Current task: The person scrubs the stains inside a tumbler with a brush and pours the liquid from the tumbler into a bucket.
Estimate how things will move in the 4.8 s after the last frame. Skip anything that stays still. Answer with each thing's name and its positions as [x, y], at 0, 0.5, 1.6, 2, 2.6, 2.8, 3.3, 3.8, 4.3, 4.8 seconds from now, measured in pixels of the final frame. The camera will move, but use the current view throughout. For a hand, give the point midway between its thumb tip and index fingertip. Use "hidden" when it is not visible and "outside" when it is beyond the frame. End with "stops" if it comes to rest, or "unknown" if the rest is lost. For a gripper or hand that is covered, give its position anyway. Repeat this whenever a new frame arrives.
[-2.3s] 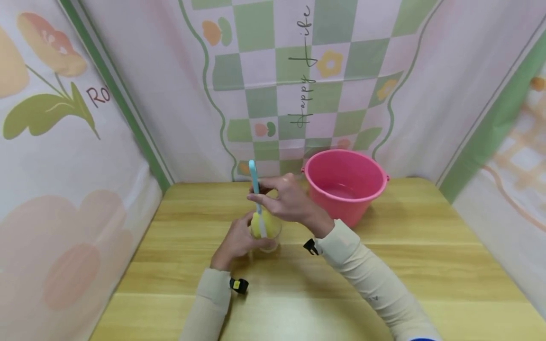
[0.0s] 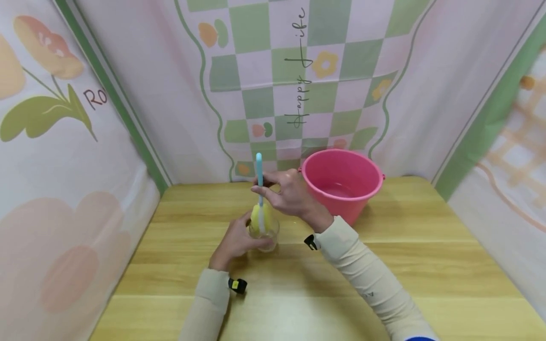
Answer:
yellow sponge brush with blue handle: [261, 199] [261, 196] [287, 208] [295, 230] [298, 252] stops
right hand: [264, 189] [264, 187] [294, 214] [304, 238] [308, 264] [310, 267] [315, 223] [365, 158] [384, 165] [388, 169]

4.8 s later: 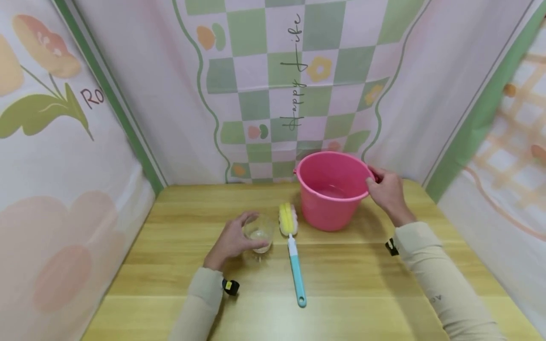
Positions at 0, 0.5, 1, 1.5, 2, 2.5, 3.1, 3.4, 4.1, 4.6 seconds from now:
clear glass tumbler: [258, 235] [259, 235] [257, 221] [264, 188] [279, 165] [289, 158] [295, 156] [298, 159] [301, 161] [304, 159]
left hand: [275, 229] [276, 229] [275, 216] [281, 183] [295, 162] [308, 159] [311, 160] [316, 162] [321, 166] [323, 160]

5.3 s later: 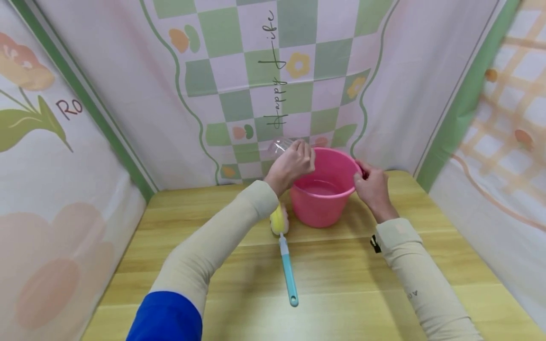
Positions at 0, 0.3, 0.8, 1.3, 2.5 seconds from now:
clear glass tumbler: [289, 154] [290, 155] [282, 149] [258, 163] [254, 232]
left hand: [317, 149] [319, 152] [301, 145] [273, 156] [267, 220]

